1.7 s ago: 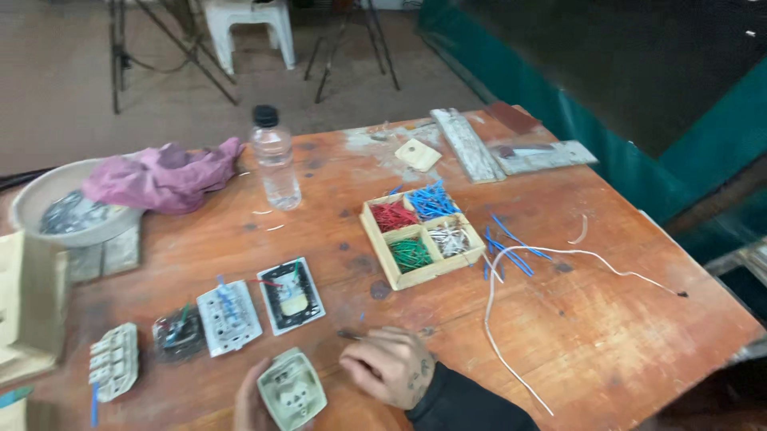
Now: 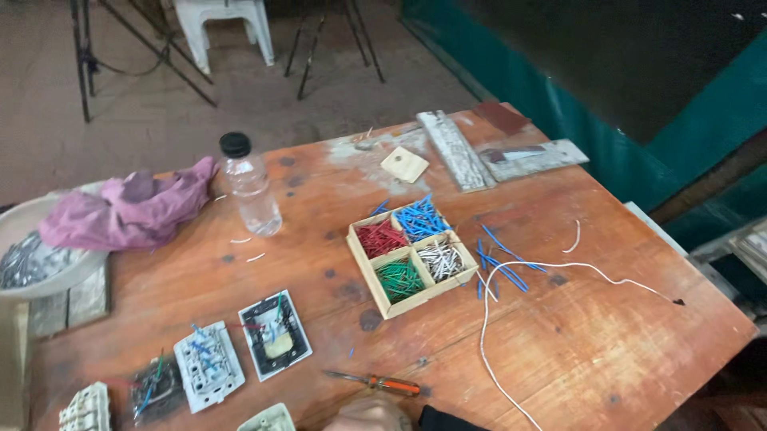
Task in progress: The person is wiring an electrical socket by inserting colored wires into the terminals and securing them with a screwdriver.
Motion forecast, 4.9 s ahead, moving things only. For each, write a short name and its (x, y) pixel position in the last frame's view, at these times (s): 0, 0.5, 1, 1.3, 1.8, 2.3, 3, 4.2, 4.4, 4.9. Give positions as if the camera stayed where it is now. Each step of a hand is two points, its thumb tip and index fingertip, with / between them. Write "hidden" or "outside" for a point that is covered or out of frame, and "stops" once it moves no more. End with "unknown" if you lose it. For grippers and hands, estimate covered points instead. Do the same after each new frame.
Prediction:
cream plastic socket box: hidden hidden (287, 421) (289, 421) outside outside outside outside stops
short green wire: hidden hidden hidden hidden hidden hidden (394, 254) outside outside outside

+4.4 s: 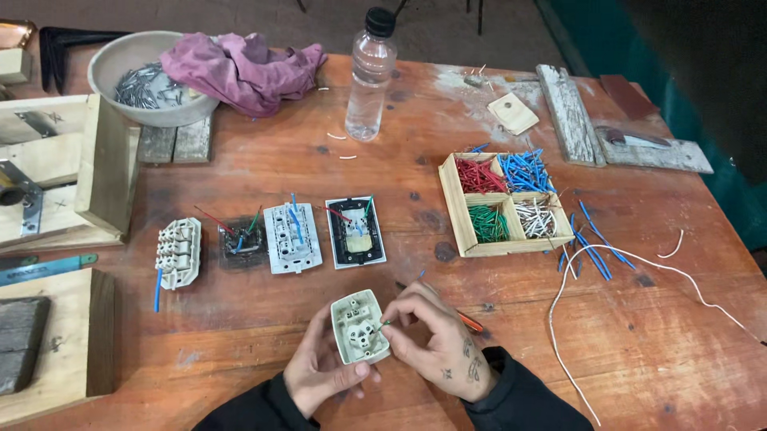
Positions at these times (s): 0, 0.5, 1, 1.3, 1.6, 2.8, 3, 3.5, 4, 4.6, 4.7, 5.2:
cream plastic socket box: (360, 327) (356, 324) (345, 317) (346, 317) (344, 320) (346, 325) (347, 326) (343, 329) (349, 331) stops
short green wire: (385, 324) (377, 333) (370, 328) (366, 331) (368, 333) (356, 342) (365, 343) (394, 344) (372, 347) (359, 348) stops
left hand: (365, 365)/(346, 302) (364, 362)/(342, 298) (357, 347)/(325, 295) (357, 350)/(328, 294) (352, 348)/(324, 290) (348, 354)/(330, 297) (356, 352)/(330, 297) (341, 345)/(337, 297) (355, 349)/(340, 294) (359, 353)/(335, 295) (359, 353)/(335, 295) (354, 359)/(335, 299)
right hand: (386, 329)/(386, 324) (380, 339)/(381, 331) (375, 329)/(388, 339) (368, 333)/(383, 342) (373, 335)/(378, 334) (370, 338)/(383, 348) (370, 341)/(381, 351) (387, 345)/(396, 341) (369, 348)/(373, 343) (367, 348)/(368, 340) (367, 352)/(366, 345) (358, 357)/(373, 360)

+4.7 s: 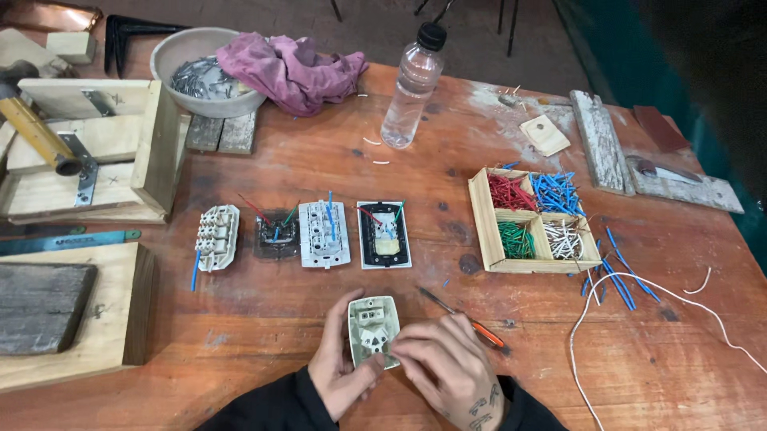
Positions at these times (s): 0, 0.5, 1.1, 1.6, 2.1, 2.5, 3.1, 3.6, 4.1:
cream plastic socket box: (374, 332) (371, 334) (373, 331) (373, 340) (374, 349) (376, 339) (376, 332) stops
short green wire: (387, 348) (385, 350) (389, 347) (424, 346) (413, 345) (414, 345) (392, 355) (397, 360) (387, 355)
left hand: (382, 354)/(362, 295) (376, 359)/(363, 298) (384, 355)/(362, 299) (375, 352)/(369, 310) (381, 350)/(373, 314) (370, 350)/(354, 304) (385, 362)/(382, 359) (380, 360)/(375, 368) (378, 355)/(369, 367)
right hand: (398, 352)/(397, 345) (387, 357)/(402, 361) (389, 353)/(403, 355) (428, 349)/(434, 344) (412, 349)/(408, 340) (409, 349)/(407, 341) (399, 355)/(394, 352) (406, 363)/(399, 352) (391, 358)/(405, 365)

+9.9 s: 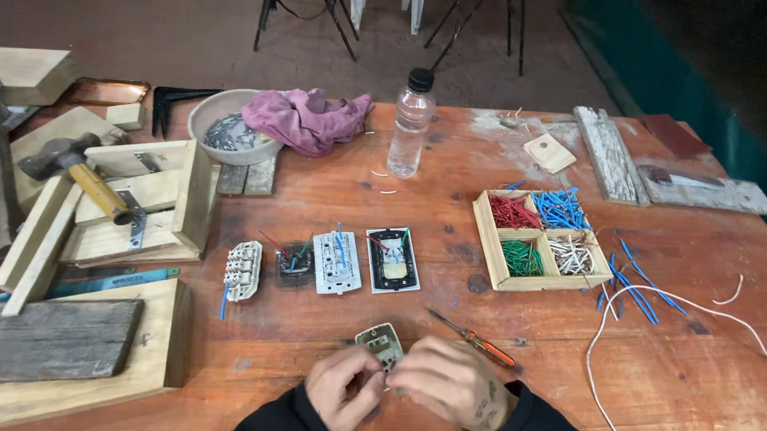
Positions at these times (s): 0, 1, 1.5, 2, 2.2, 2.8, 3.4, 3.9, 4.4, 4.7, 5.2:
cream plastic socket box: (380, 347) (390, 365) (390, 364) (392, 371) (393, 372) (391, 380) (381, 355) (377, 362) (372, 362) (376, 362) (373, 356)
orange-handled screwdriver: (472, 339) (472, 339) (472, 339) (472, 339) (472, 339) (472, 339) (472, 339) (521, 321) (402, 350) (398, 349) (392, 351)
short green wire: hidden (415, 367) (406, 375) (407, 385) (404, 382) (398, 376) (393, 371) (393, 375) (387, 372) (390, 372) hidden
left hand: (380, 374)/(374, 377) (406, 408)/(383, 336) (410, 405)/(379, 332) (409, 409)/(383, 336) (411, 410)/(383, 336) (412, 415)/(388, 345) (394, 394)/(371, 320) (397, 399)/(368, 323) (393, 399)/(364, 326) (397, 401)/(369, 327) (393, 391)/(365, 326)
right hand: (402, 383)/(392, 377) (413, 369)/(414, 366) (411, 374)/(410, 370) (412, 380)/(412, 375) (420, 381)/(415, 380) (413, 386)/(418, 387) (471, 352)/(477, 332) (524, 337)/(517, 313) (414, 365)/(400, 334) (411, 359)/(398, 329) (401, 357)/(387, 331)

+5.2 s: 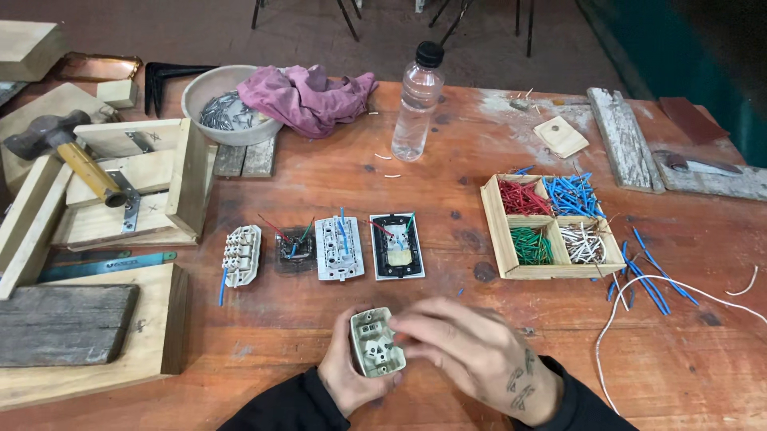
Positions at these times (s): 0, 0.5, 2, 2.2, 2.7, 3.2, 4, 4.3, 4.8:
cream plastic socket box: (378, 342) (381, 349) (371, 340) (368, 334) (369, 336) (365, 333) (369, 334) stops
orange-handled screwdriver: (400, 339) (411, 334) (417, 350) (417, 345) (417, 333) hidden hidden (412, 333) hidden
left hand: (398, 378)/(370, 312) (402, 384)/(375, 316) (388, 360)/(367, 312) (390, 360)/(365, 307) (390, 370)/(365, 307) stops
right hand: (410, 346)/(396, 318) (408, 344)/(395, 308) (409, 372)/(417, 339) (426, 367)/(393, 351) (389, 334)/(430, 337) (420, 348)/(382, 326) (416, 331)/(391, 313) (378, 337)/(431, 334) (452, 321)/(428, 297)

